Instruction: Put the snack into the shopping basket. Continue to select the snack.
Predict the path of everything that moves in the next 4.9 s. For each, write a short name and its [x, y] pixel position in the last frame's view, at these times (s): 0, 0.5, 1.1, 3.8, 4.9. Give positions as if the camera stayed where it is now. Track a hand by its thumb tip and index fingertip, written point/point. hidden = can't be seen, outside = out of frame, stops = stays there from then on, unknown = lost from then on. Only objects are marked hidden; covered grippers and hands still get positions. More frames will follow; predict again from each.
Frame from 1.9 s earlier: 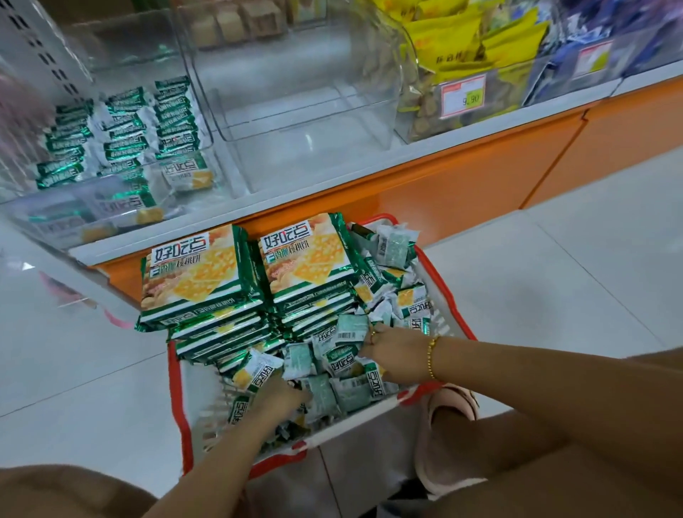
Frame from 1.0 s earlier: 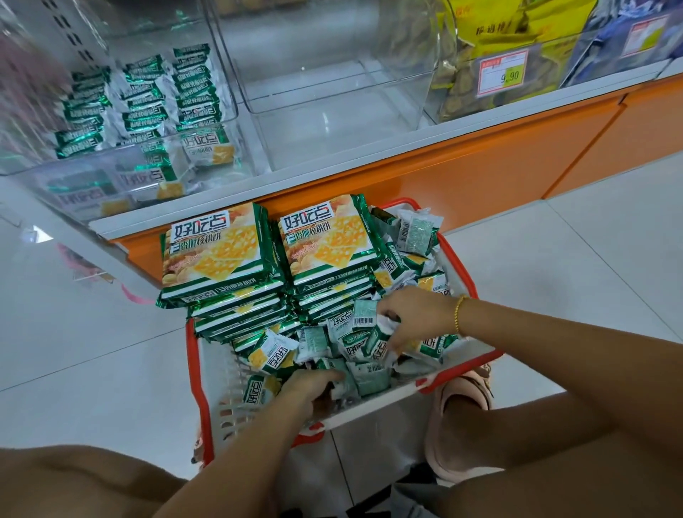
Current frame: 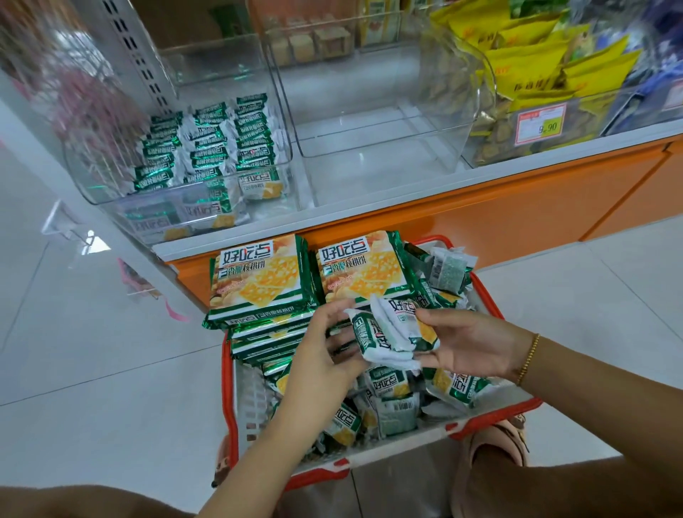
small green-white biscuit packet: [411, 324] [386, 285] [313, 211] [258, 178] [257, 194]
small green-white biscuit packet: [374, 336] [347, 297] [300, 184] hidden hidden
left hand: [372, 355]/[365, 307] [378, 322]/[366, 284] [333, 257]/[323, 200] [217, 195]/[214, 184] [217, 195]/[214, 189]
right hand: [419, 324]/[387, 319] [393, 279]/[380, 270] [334, 235]/[308, 143] [250, 168]/[239, 162] [251, 186]/[243, 170]

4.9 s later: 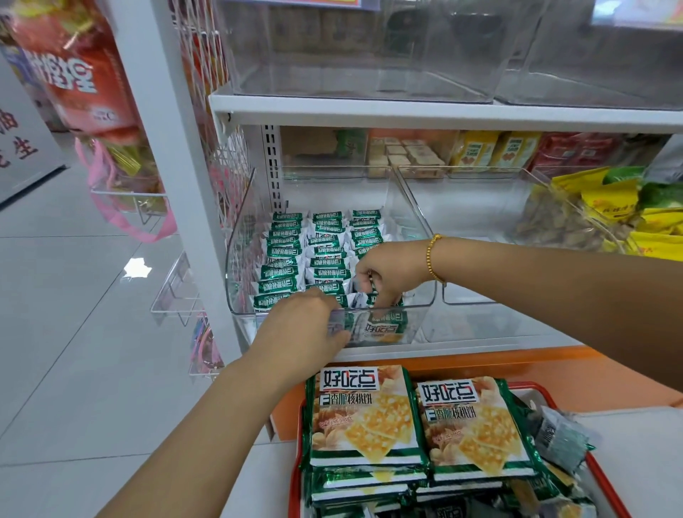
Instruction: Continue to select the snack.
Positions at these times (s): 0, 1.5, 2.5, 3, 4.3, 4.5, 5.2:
small green-white biscuit packet: hidden hidden [621, 454] [536, 396] [414, 230] stops
small green-white biscuit packet: hidden outside [531, 514] [514, 403] hidden hidden hidden
left hand: [351, 324]/[343, 312] outside outside/[479, 466] [519, 383]/[526, 393] [448, 309]/[442, 263] [443, 306]/[440, 260] [535, 491]/[497, 500]
right hand: [372, 310]/[367, 293] [542, 472]/[580, 481] [661, 475]/[633, 457] [598, 414]/[542, 380] [417, 241]/[417, 212] [415, 238]/[425, 197] [563, 386]/[586, 391]

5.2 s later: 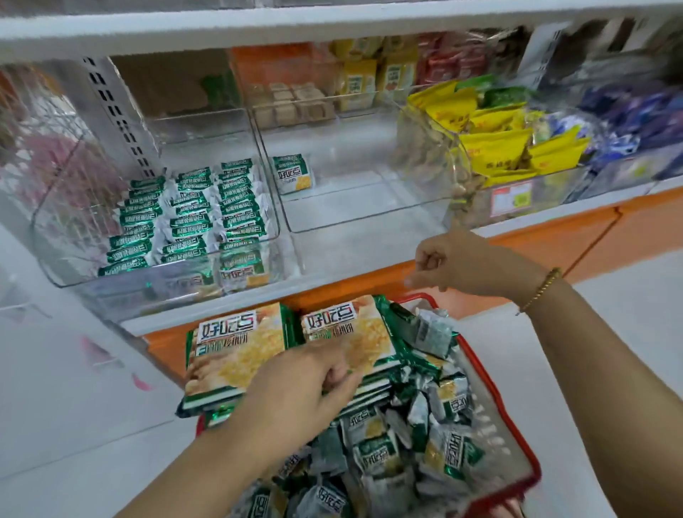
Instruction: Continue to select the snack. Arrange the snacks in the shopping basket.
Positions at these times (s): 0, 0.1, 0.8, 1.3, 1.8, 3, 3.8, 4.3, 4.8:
small green-white biscuit packet: hidden hidden [288, 453] [303, 455] [349, 404] [327, 260] [305, 187] [302, 189] [297, 185]
left hand: [364, 372]/[333, 389] [363, 404]/[345, 419] [273, 472]/[266, 444] [303, 468]/[287, 442] [358, 417]/[324, 395] [338, 272]/[320, 250] [285, 227]/[288, 203] [282, 241]/[288, 213] [354, 349]/[323, 365]
right hand: [399, 283]/[419, 283] [420, 307]/[433, 303] [444, 380]/[441, 359] [425, 373]/[449, 346] [441, 407]/[448, 388] [333, 263]/[353, 248] [301, 195]/[305, 165] [301, 190]/[295, 151] [383, 272]/[402, 269]

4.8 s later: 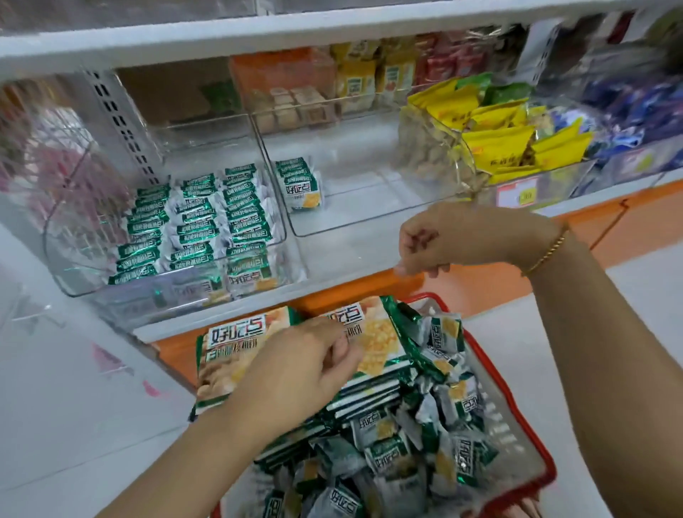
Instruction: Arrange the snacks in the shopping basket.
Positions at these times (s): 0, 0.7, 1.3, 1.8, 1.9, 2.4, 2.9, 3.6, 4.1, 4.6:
small green-white biscuit packet: hidden [439, 365] [455, 363] [405, 363] [397, 378] [340, 330] [323, 159] [312, 208] stops
small green-white biscuit packet: hidden [345, 458] [376, 446] [357, 370] [349, 386] [306, 325] hidden hidden hidden hidden
left hand: [365, 351]/[334, 368] [324, 468]/[342, 429] [372, 440]/[356, 460] [369, 341]/[382, 342] [372, 345]/[383, 354] [340, 359]/[341, 309] [305, 192]/[265, 159] [287, 225]/[276, 185] [312, 255]/[312, 243] [368, 445]/[355, 449]
right hand: [391, 273]/[410, 270] [441, 357]/[450, 373] [464, 377]/[476, 371] [429, 393]/[385, 337] [422, 403]/[374, 355] [370, 365]/[320, 268] [321, 188]/[314, 143] [305, 220]/[305, 179] [319, 190]/[337, 185] [447, 393]/[471, 387]

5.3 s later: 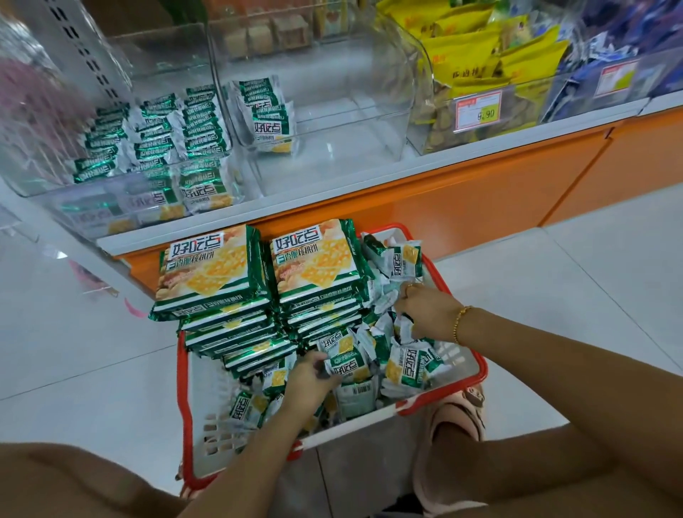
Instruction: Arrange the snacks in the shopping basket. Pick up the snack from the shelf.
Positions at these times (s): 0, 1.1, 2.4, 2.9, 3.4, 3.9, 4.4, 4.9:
small green-white biscuit packet: [403, 326] [376, 319] [287, 96] [282, 148] [277, 151] stops
small green-white biscuit packet: [347, 364] [342, 360] [259, 73] hidden hidden hidden hidden hidden
left hand: [344, 373]/[327, 354] [332, 338]/[325, 354] [228, 146]/[209, 119] [240, 158]/[231, 120] [239, 163]/[228, 120] [307, 265]/[287, 285] [340, 397]/[341, 374] [352, 393]/[350, 371]
right hand: [414, 330]/[400, 310] [380, 307]/[389, 293] [281, 106]/[285, 93] [280, 157]/[278, 126] [271, 160]/[280, 134] [336, 257]/[348, 248] [408, 370]/[405, 335] [398, 370]/[417, 343]

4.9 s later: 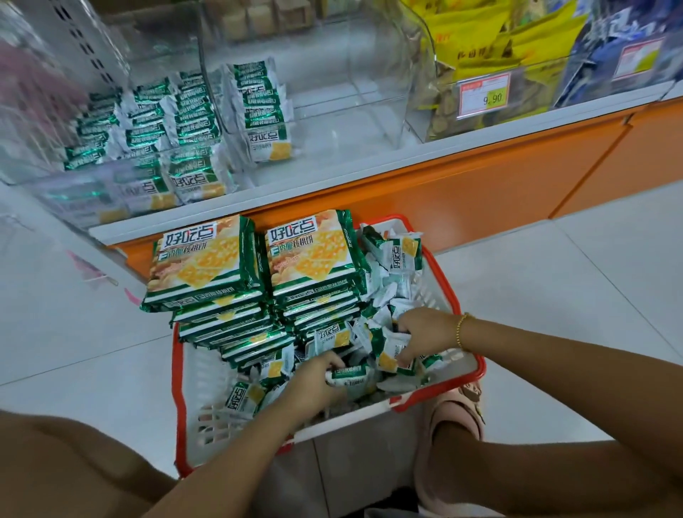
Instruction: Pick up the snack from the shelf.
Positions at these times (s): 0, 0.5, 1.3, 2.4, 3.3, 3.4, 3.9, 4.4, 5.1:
small green-white biscuit packet: [394, 350] [349, 252] [277, 85] [212, 58] [288, 146] [289, 149] [286, 164] [282, 164] [275, 159]
small green-white biscuit packet: [350, 377] [310, 285] [218, 90] [180, 34] hidden hidden hidden hidden hidden
left hand: [347, 387]/[346, 365] [280, 291]/[311, 261] [204, 98]/[226, 112] [171, 33]/[189, 41] [205, 114]/[211, 93] [205, 116]/[211, 93] [208, 117]/[211, 91] [214, 123]/[211, 95] [302, 348]/[301, 356]
right hand: [394, 365]/[414, 339] [357, 242]/[351, 252] [262, 60]/[251, 86] [190, 51]/[198, 49] [285, 142]/[270, 125] [282, 140]/[277, 125] [257, 144]/[278, 142] [266, 134]/[288, 135] [393, 318]/[381, 305]

